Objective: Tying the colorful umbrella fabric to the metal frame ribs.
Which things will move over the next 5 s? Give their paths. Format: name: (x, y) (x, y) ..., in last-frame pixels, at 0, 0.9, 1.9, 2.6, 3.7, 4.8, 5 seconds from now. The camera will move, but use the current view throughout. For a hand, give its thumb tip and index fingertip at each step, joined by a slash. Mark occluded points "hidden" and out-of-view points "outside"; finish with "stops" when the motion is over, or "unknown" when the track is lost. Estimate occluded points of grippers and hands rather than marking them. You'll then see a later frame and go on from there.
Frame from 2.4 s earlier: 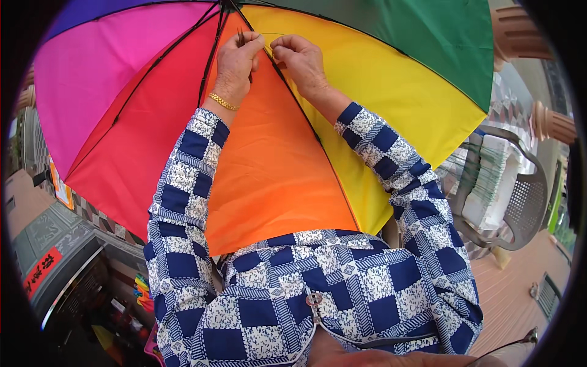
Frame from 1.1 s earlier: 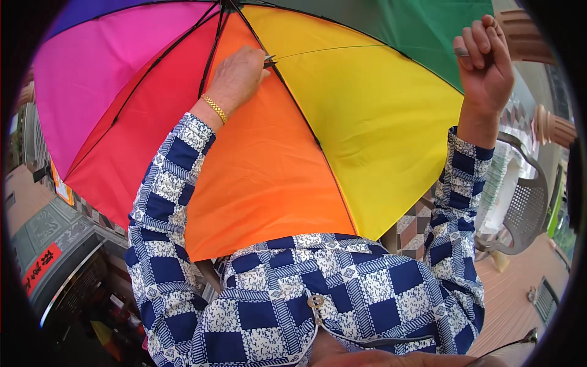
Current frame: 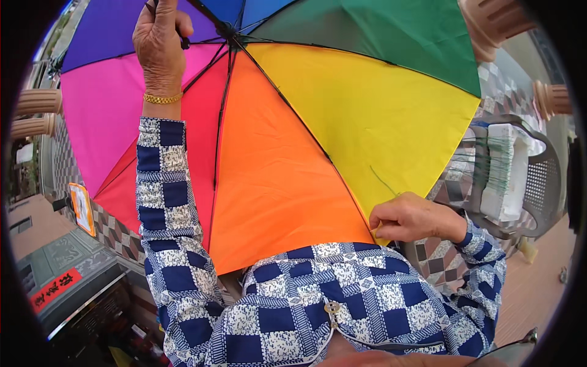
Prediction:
rainbow umbrella: (266, 115) (233, 121) (225, 100) (230, 112) (225, 117) stops
black thread snips: (182, 39) hidden hidden (220, 134) (217, 138) (208, 130) (208, 130)
needle with green thread: (381, 183) hidden hidden (280, 104) (273, 105) (228, 120) (225, 120)
left hand: outside (155, 23)/(160, 19) (232, 117)/(232, 121) (223, 118)/(227, 118) (214, 121)/(217, 122) stops
right hand: (380, 230)/(379, 226) (413, 112)/(409, 109) (405, 65)/(399, 59) (240, 116)/(239, 115) (231, 115)/(232, 115) (230, 126)/(236, 126) (229, 123)/(234, 124)

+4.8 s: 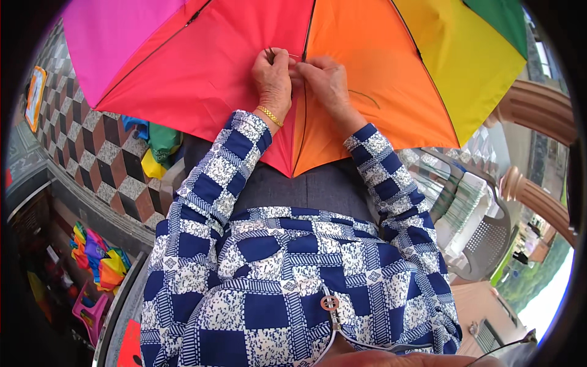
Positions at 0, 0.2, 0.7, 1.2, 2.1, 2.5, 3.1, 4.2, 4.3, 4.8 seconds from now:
rainbow umbrella: (298, 55) (298, 57) (296, 61) (299, 67) (305, 68) (304, 65) (305, 66) (301, 69) stops
black thread snips: (271, 57) (272, 58) (275, 61) (282, 60) (279, 59) (279, 60) (276, 72) (273, 75) stops
needle with green thread: (299, 61) (298, 59) (299, 62) (305, 69) (382, 51) (354, 70) (358, 61) (354, 59) stops
left hand: (283, 50)/(283, 53) (286, 50)/(286, 53) (289, 53)/(288, 56) (297, 57)/(297, 60) (294, 59)/(296, 63) (294, 62)/(295, 64) (289, 61)/(292, 63) (285, 63)/(286, 61) stops
right hand: (299, 69)/(301, 73) (304, 67)/(304, 70) (302, 70)/(303, 70) (309, 71)/(308, 68) (469, 61)/(467, 61) (399, 56)/(393, 54) (320, 68)/(320, 66) stops

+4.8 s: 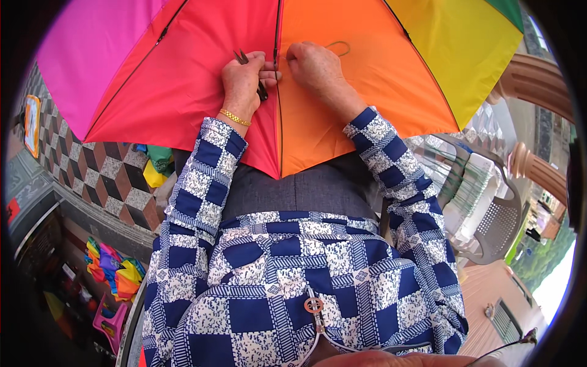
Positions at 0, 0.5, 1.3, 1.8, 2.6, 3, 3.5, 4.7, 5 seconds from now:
black thread snips: (249, 71) (251, 68) (253, 64) (249, 55) (245, 56) (245, 57) (249, 57) (254, 54) (257, 53)
needle with green thread: (333, 44) (331, 44) (324, 44) (294, 50) (278, 50) (274, 52) (277, 52) (285, 56) (290, 50)

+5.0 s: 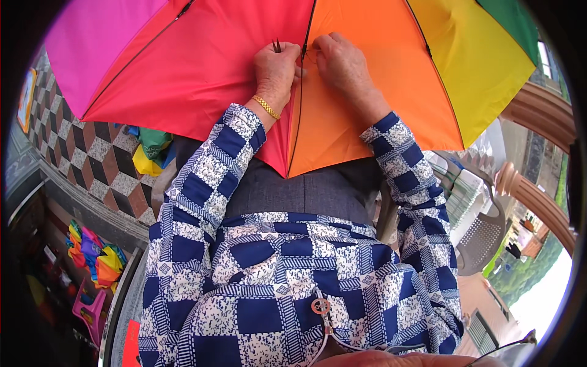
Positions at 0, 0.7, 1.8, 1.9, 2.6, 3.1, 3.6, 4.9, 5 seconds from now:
black thread snips: (277, 47) (276, 46) (277, 45) (278, 45) (275, 47) (275, 54) (268, 54) (293, 50) (290, 49)
needle with green thread: (311, 50) (308, 50) (312, 50) (311, 50) (330, 52) (367, 39) (366, 61) (353, 61) (354, 61)
left hand: (298, 46)/(297, 49) (297, 46)/(296, 49) (297, 42)/(296, 46) (299, 43)/(297, 48) (297, 43)/(295, 45) (294, 43)/(292, 45) (289, 45)/(287, 48) (307, 55)/(295, 55) (304, 54)/(293, 53)
right hand: (318, 49)/(319, 47) (314, 49)/(311, 45) (317, 53)/(317, 49) (317, 53)/(317, 50) (349, 52)/(347, 52) (423, 41)/(420, 40) (435, 55)/(433, 55) (410, 41)/(405, 43) (411, 40)/(407, 43)

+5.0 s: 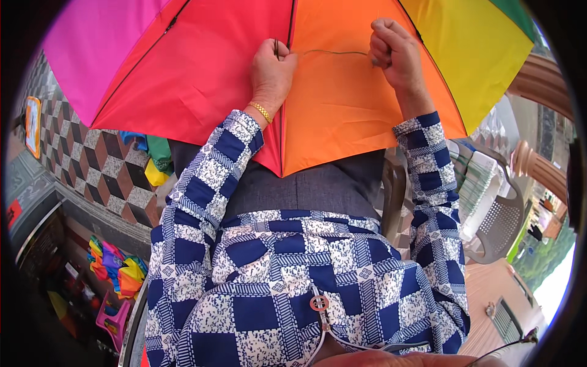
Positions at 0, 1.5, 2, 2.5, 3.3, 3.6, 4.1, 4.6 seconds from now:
rainbow umbrella: (290, 64) (291, 59) (305, 58) (299, 57) (305, 53) (302, 54) (297, 59) (297, 62)
black thread snips: (276, 50) (270, 57) (271, 47) (294, 47) (291, 31) (278, 32) (271, 40) (271, 36)
needle with green thread: (339, 52) (353, 59) (383, 57) (388, 45) (310, 40) (301, 37) (301, 39) (304, 43)
left hand: (291, 53)/(280, 54) (290, 55)/(285, 61) (290, 53)/(281, 51) (309, 54)/(303, 49) (310, 36)/(308, 38) (299, 35)/(296, 38) (289, 29)/(288, 33) (290, 35)/(288, 39)
right hand: (394, 22)/(389, 25) (420, 36)/(415, 39) (471, 44)/(464, 40) (478, 24)/(479, 27) (306, 56)/(302, 47) (303, 45)/(301, 41) (306, 42)/(304, 40) (311, 40)/(309, 42)

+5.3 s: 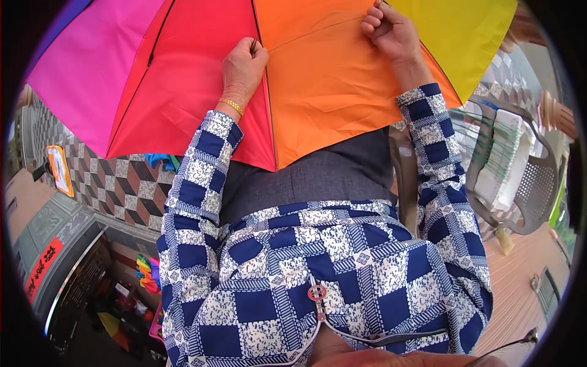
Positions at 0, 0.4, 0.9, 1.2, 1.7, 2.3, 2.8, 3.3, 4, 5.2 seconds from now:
rainbow umbrella: (269, 60) (266, 62) (267, 66) (271, 56) (271, 56) (268, 57) (266, 58) (271, 62) (305, 25) (316, 29)
black thread snips: (253, 47) (260, 46) (258, 52) (237, 42) (237, 45) (267, 51) (263, 55) (267, 57) (232, 47) (205, 56)
needle with green thread: (326, 26) (319, 36) (312, 26) (280, 32) (264, 36) (326, 36) (342, 33) (355, 44) (374, 62) (422, 84)
left hand: (262, 48)/(257, 54) (262, 51)/(251, 48) (266, 55)/(261, 50) (258, 37)/(257, 41) (255, 40)/(254, 43) (271, 51)/(265, 47) (269, 58)/(261, 51) (268, 66)/(259, 58) (241, 52)/(230, 43) (217, 56)/(207, 56)
right hand: (380, 3)/(379, 6) (383, 13)/(378, 14) outside (297, 48)/(292, 44) (272, 42)/(268, 42) (377, 15)/(372, 17) (434, 19)/(425, 10) (448, 37)/(438, 30) (361, 127)/(356, 118) (422, 81)/(419, 81)

